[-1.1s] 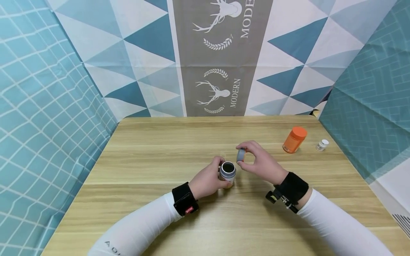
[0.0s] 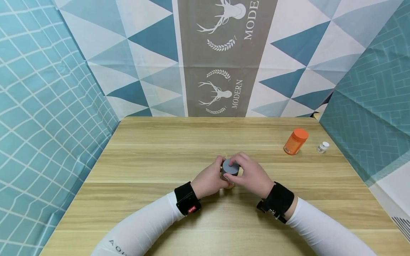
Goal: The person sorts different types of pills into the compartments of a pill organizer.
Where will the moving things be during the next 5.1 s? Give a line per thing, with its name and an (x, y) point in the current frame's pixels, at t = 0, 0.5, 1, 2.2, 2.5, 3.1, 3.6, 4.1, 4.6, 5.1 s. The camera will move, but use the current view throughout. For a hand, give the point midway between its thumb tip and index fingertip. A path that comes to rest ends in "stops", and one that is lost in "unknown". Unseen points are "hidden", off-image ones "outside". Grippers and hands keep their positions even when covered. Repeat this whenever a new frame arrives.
white pill bottle with yellow label: (227, 176) (226, 176) (227, 177) (227, 178) (228, 178) (228, 179) (228, 180) (240, 181) (313, 168) (308, 149)
gray bottle cap: (231, 167) (230, 169) (230, 167) (228, 167) (229, 168) (230, 168) (230, 169) (245, 168) (318, 153) (315, 138)
left hand: (228, 175) (227, 173) (227, 176) (228, 177) (228, 176) (228, 176) (228, 176) (226, 173) (209, 168) (210, 173)
right hand: (223, 173) (222, 168) (223, 170) (225, 170) (221, 166) (223, 170) (222, 169) (237, 167) (309, 154) (311, 137)

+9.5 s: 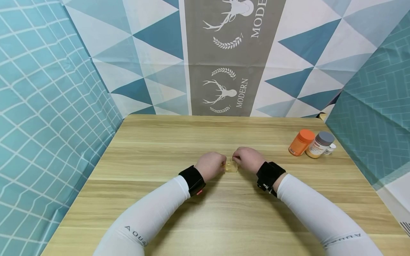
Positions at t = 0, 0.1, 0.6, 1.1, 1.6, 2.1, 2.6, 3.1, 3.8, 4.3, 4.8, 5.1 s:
small white pill bottle: (329, 151) (329, 151) (329, 151) (329, 151) (332, 148) (333, 156) (268, 164) (235, 165) stops
small white bottle cap: (332, 146) (332, 146) (332, 146) (332, 146) (335, 146) (338, 152) (272, 160) (237, 161) (236, 161) (237, 160) (251, 151) (248, 163)
left hand: (220, 170) (220, 170) (221, 168) (223, 166) (217, 168) (211, 167) (227, 167) (233, 169) stops
right hand: (230, 161) (230, 161) (249, 151) (350, 137) (332, 146) (337, 153) (267, 162) (230, 165) (228, 161) (229, 163) (244, 153) (246, 164)

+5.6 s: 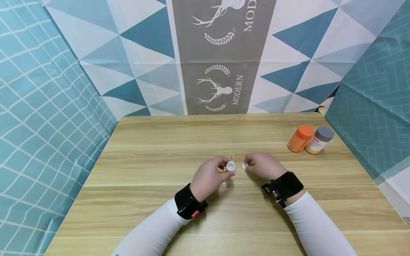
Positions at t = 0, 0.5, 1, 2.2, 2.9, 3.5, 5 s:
small white pill bottle: (231, 166) (228, 164) (226, 161) (239, 162) (237, 163) stops
left hand: (230, 170) (228, 167) (225, 164) (221, 168) stops
right hand: (243, 168) (230, 160) (222, 162) (233, 164) stops

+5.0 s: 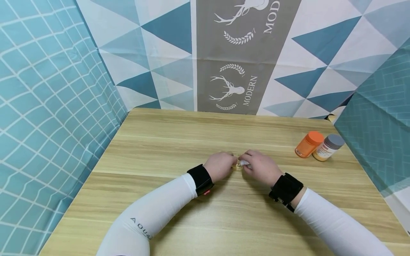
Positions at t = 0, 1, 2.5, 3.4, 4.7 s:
small white pill bottle: (244, 163) (248, 169) (237, 174) (243, 176) (242, 175)
small white bottle cap: hidden hidden (253, 166) (250, 169) (245, 172)
left hand: (229, 168) (244, 171) (237, 179) (240, 180) (241, 179)
right hand: (239, 164) (243, 169) (249, 169) (245, 170) (240, 179)

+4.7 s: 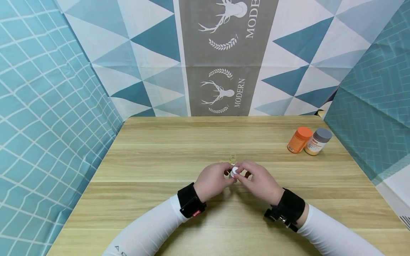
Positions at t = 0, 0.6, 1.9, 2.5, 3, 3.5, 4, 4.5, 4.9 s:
small white pill bottle: (234, 174) (235, 173) (233, 173) (234, 173) (259, 173) (324, 163) (325, 150) stops
small white bottle cap: (236, 170) (237, 170) (234, 169) (236, 170) (261, 167) (327, 157) (328, 145) stops
left hand: (233, 178) (232, 177) (232, 175) (233, 176) (230, 169) (220, 166) (214, 166) (216, 164) (221, 166)
right hand: (231, 178) (229, 171) (229, 171) (230, 172) (258, 170) (325, 159) (331, 147) (346, 140) (273, 150)

